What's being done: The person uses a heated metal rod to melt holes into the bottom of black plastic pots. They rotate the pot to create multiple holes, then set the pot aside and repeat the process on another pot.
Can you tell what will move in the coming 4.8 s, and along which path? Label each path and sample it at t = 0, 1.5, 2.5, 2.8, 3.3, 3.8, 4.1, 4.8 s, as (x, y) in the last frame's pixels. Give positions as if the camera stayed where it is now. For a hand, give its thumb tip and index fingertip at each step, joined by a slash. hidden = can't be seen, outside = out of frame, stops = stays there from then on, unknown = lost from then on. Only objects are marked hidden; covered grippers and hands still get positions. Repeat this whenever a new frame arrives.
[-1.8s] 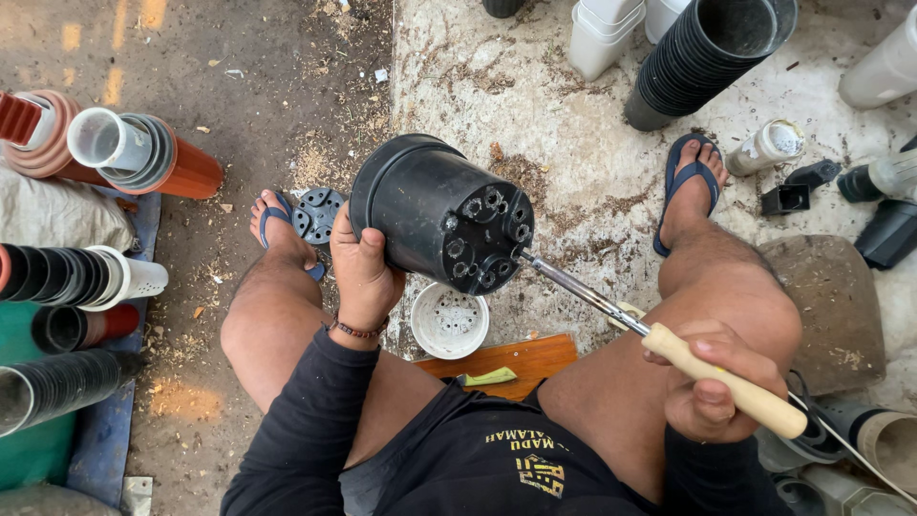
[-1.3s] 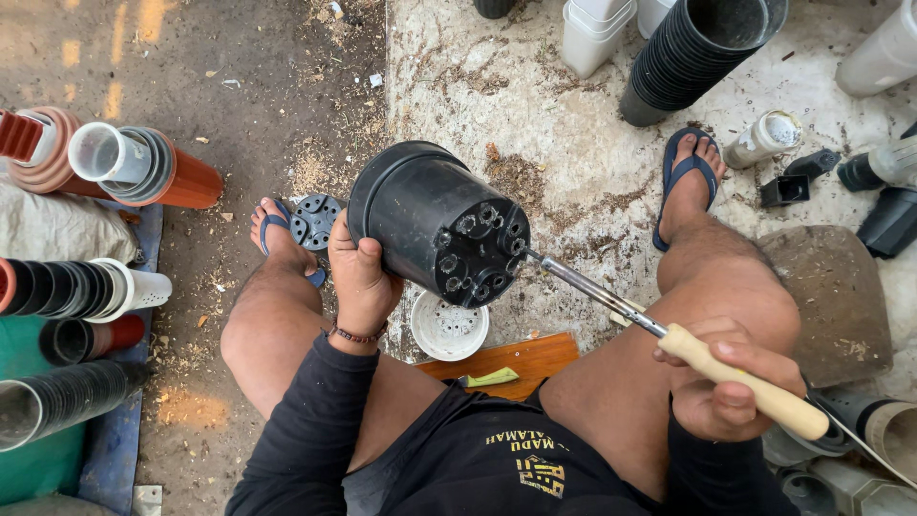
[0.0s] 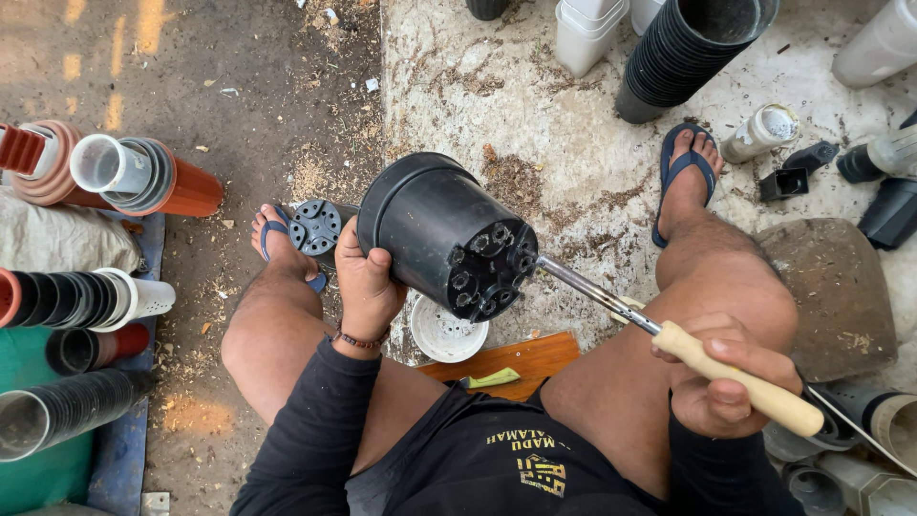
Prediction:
black plastic pot: (444, 235) (461, 245) (459, 243) (464, 245) stops
left hand: (373, 259)/(384, 222) (401, 270)/(403, 236) (395, 266)/(399, 233) (405, 268)/(405, 239) (411, 268)/(410, 242) (408, 267)/(406, 238) (418, 265)/(411, 242) (418, 266)/(410, 243)
right hand: (741, 388)/(735, 341) (731, 406)/(728, 353) (756, 409)/(744, 354) (733, 412)/(721, 356) (726, 409)/(722, 357) (727, 396)/(715, 343) (724, 404)/(716, 353) (723, 408)/(713, 354)

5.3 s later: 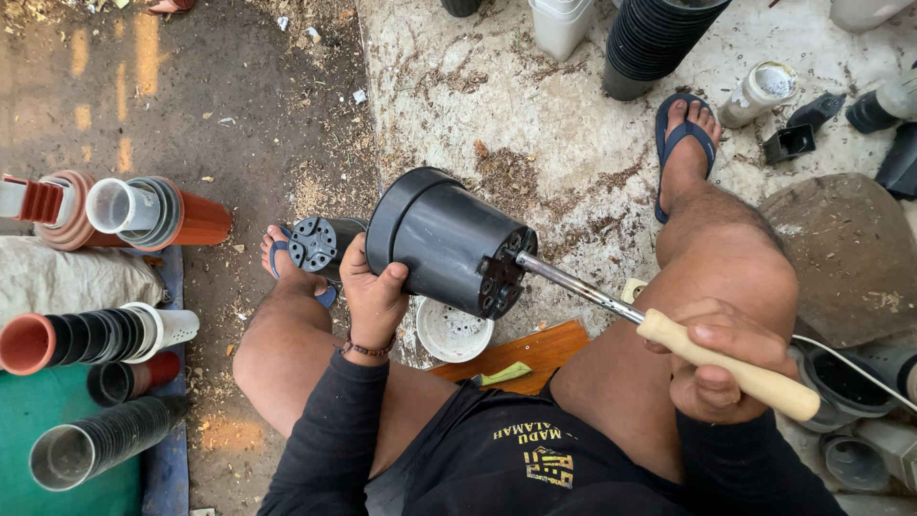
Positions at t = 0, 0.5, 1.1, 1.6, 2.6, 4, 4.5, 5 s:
soldering iron with wooden handle: (663, 331) (658, 349) (651, 356) (650, 358) (704, 333) outside outside outside
black plastic pot with whitish worn base: hidden hidden hidden hidden hidden hidden (458, 228) (487, 231)
left hand: (396, 270)/(392, 248) (397, 272)/(395, 246) (396, 275)/(392, 254) (396, 276)/(394, 251) (387, 256)/(397, 223) unknown
right hand: (722, 377)/(707, 323) (722, 398)/(702, 346) (715, 409)/(690, 354) (711, 412)/(692, 357) (778, 393)/(766, 342) outside outside outside

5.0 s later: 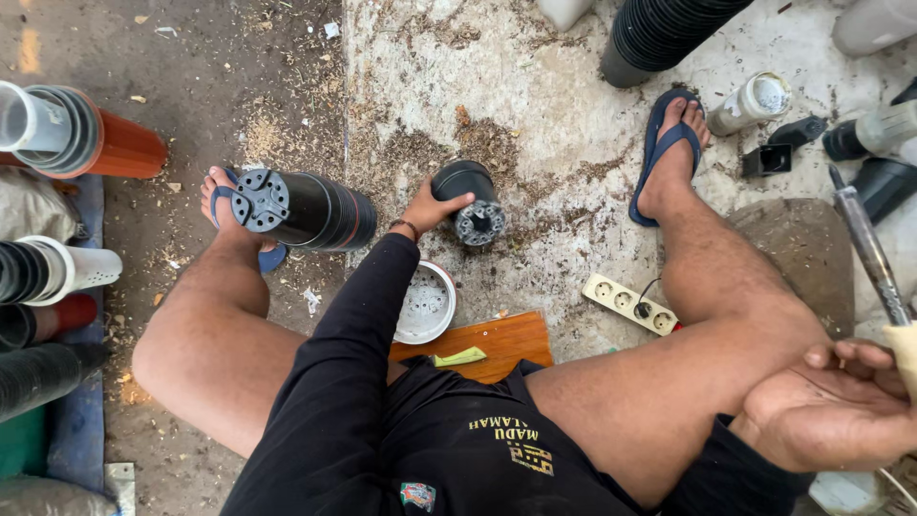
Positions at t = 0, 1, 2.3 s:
soldering iron with wooden handle: (906, 338) (659, 314) (577, 333)
black plastic pot with whitish worn base: (468, 201) (387, 183) (378, 187)
left hand: (470, 195)/(438, 179) (313, 183)/(330, 148) (304, 217)/(306, 170)
right hand: outside/(880, 370) (731, 355)/(701, 315) (611, 356)/(607, 330)

